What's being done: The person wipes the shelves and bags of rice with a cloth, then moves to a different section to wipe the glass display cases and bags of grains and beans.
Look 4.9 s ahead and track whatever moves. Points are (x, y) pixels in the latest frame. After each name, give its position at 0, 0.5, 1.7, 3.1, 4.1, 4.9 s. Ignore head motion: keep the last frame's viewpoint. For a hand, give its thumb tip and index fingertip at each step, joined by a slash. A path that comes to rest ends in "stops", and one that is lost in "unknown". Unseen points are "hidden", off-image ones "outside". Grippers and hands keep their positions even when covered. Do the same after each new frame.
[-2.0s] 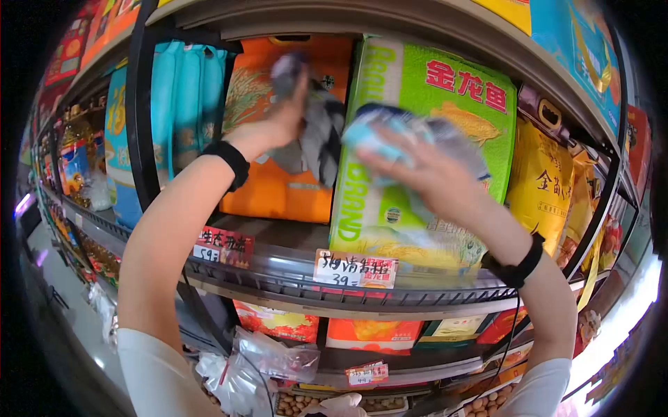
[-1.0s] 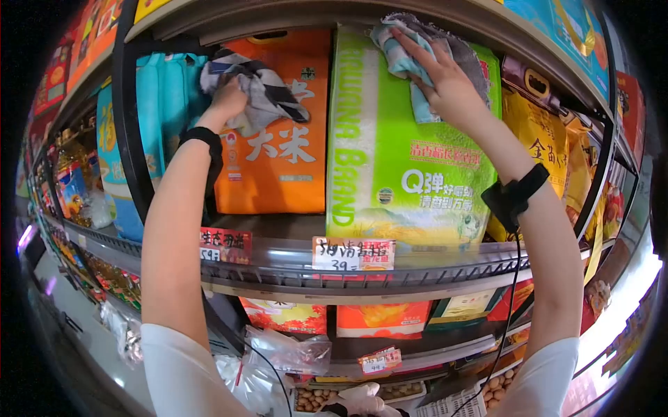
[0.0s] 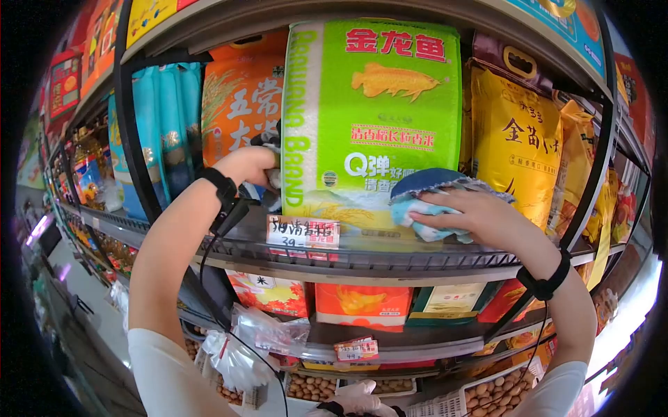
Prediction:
grey and navy patterned cloth: (269, 177) (269, 64) (251, 163) (350, 368) outside hidden
turquoise and white striped cloth: (438, 202) (434, 56) (464, 226) (426, 373) (393, 398) outside
left hand: (297, 163)/(302, 164) (266, 78)/(270, 60) (227, 166)/(247, 143) (333, 370)/(339, 360) outside unknown
right hand: (460, 221)/(417, 219) (441, 70)/(420, 27) (486, 270)/(468, 232) (437, 386)/(442, 373) (409, 392)/(412, 385) outside

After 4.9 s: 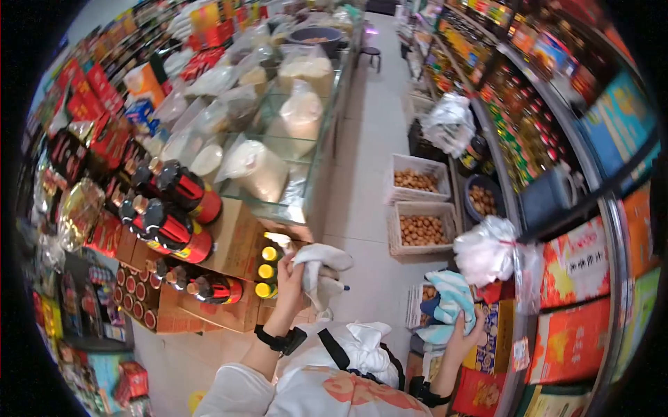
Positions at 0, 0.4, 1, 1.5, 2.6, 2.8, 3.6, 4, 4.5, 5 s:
grey and navy patterned cloth: (323, 273) (265, 243) (290, 211) (275, 201) (261, 197) (263, 202) (301, 146) (295, 174) (302, 147) (300, 155)
turquoise and white striped cloth: (447, 304) (392, 233) (406, 142) (343, 152) (305, 159) (296, 180) (336, 122) (337, 95) (309, 88) (301, 110)
left hand: (300, 263)/(297, 255) (250, 253)/(249, 247) (289, 205)/(284, 211) (286, 203)/(274, 203) (277, 199)/(251, 207) (277, 203)/(255, 214) (322, 149)/(312, 135) (321, 180)/(303, 164) (323, 154)/(314, 141) (319, 156)/(310, 144)
right hand: (464, 315)/(472, 309) (413, 236)/(416, 227) (418, 140)/(417, 137) (355, 149)/(355, 146) (306, 170)/(301, 170) (299, 183)/(294, 185) (345, 115)/(340, 115) (344, 105)/(342, 100) (315, 105)/(306, 94) (315, 116)/(303, 110)

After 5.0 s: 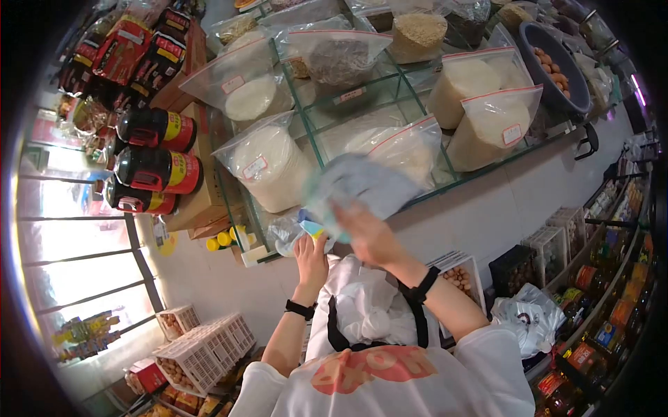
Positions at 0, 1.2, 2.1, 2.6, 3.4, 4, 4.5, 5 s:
grey and navy patterned cloth: (301, 229) (254, 138) (258, 129) (208, 123) (322, 152) (394, 116) (309, 175) (483, 122)
turquoise and white striped cloth: (355, 190) (399, 249) (416, 288) (441, 257) (456, 158) (415, 189) (500, 234) (511, 266)
left hand: (322, 251)/(327, 230) (257, 170)/(258, 150) (263, 148)/(271, 126) (231, 137)/(227, 117) (318, 177)/(319, 140) (377, 151)/(401, 129) (311, 193)/(308, 162) (494, 141)/(508, 113)
right hand: (358, 221)/(352, 195) (417, 253)/(414, 239) (426, 301)/(435, 287) (434, 271)/(460, 255) (450, 198)/(461, 167) (416, 233)/(409, 210) (493, 260)/(502, 239) (511, 275)/(518, 266)

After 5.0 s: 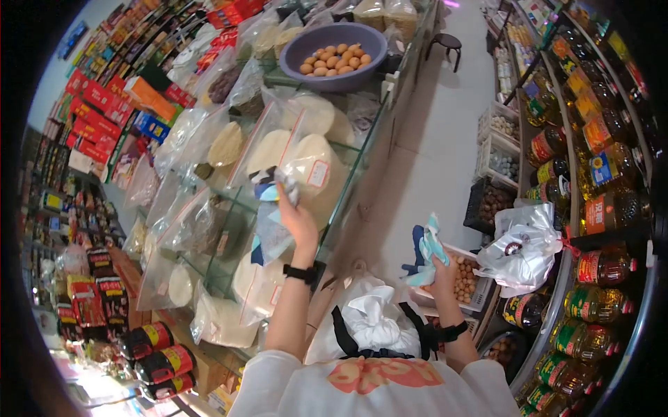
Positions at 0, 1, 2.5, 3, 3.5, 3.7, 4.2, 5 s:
grey and navy patterned cloth: (271, 208) (241, 161) (258, 113) (254, 97) (232, 145) (234, 205) (264, 204) (308, 229)
turquoise and white striped cloth: (426, 251) (346, 121) hidden (380, 106) (376, 107) (366, 105) (348, 112) (357, 144)
left hand: (297, 205)/(280, 181) (255, 176)/(255, 151) (262, 127)/(270, 115) (261, 118)/(265, 106) (230, 165)/(230, 156) (229, 195)/(231, 192) (267, 210)/(268, 204) (324, 242)/(319, 224)
right hand: (432, 257)/(435, 243) (368, 141)/(349, 121) unknown

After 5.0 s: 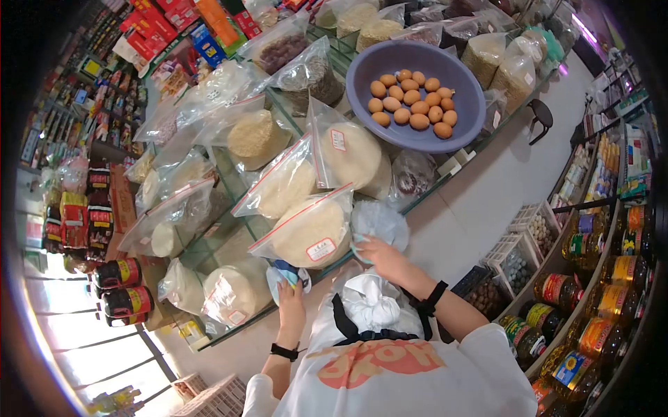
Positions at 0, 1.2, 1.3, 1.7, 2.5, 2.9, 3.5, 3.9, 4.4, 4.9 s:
grey and navy patterned cloth: (287, 279) (386, 230) (387, 235) (398, 210) (359, 185) (294, 193) (296, 190) (267, 103) (321, 132) (324, 141)
turquoise and white striped cloth: (378, 226) (435, 186) (427, 187) (432, 185) (395, 162) (374, 154) (353, 136) (360, 142) (369, 148) (380, 154)
left hand: (295, 299)/(299, 281) (398, 259)/(420, 235) (394, 267)/(416, 243) (396, 243)/(413, 216) (344, 227)/(339, 191) (271, 218)/(250, 190) (273, 217)/(257, 186) (260, 120)/(239, 93) (330, 137)/(334, 129) (333, 149)/(339, 142)
right hand: (374, 259)/(358, 249) (438, 211)/(430, 196) (433, 223)/(422, 212) (439, 220)/(430, 210) (402, 182)/(394, 158) (378, 184)/(367, 170) (364, 161)/(353, 144) (366, 161)/(354, 142) unknown

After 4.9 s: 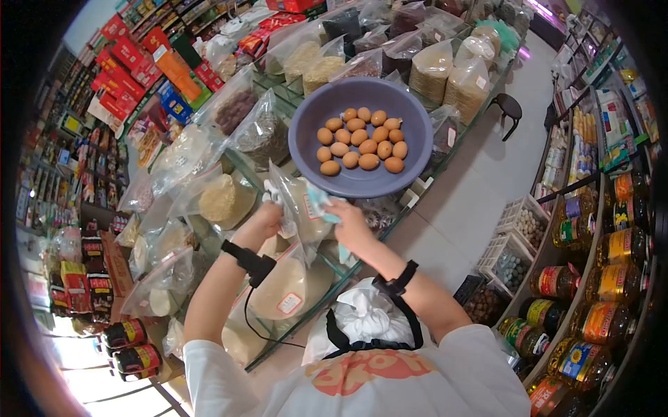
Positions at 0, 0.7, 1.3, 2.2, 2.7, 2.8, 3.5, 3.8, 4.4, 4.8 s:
grey and navy patterned cloth: (277, 203) (329, 236) (409, 209) (468, 121) (465, 116) (464, 118) (474, 73) (456, 73) (440, 72) (438, 95)
turquoise and white striped cloth: (326, 211) (442, 251) (498, 280) (528, 168) (538, 126) (543, 126) (502, 66) (491, 62) (474, 75) (489, 72)
left hand: (286, 209)/(291, 200) (326, 280)/(307, 243) (424, 214)/(425, 190) (471, 143)/(475, 124) (476, 129)/(470, 112) (475, 133)/(470, 118) (482, 79)/(470, 75) (464, 74)/(451, 76) (444, 71)/(432, 74) (449, 101)/(437, 102)
right hand: (341, 225)/(324, 207) (454, 265)/(451, 246) (503, 292)/(507, 277) (535, 182)/(536, 167) (544, 134)/(545, 127) (547, 128)/(546, 127) (512, 85)/(507, 74) (498, 75)/(492, 68) (491, 90)/(484, 82) (495, 79)/(488, 65)

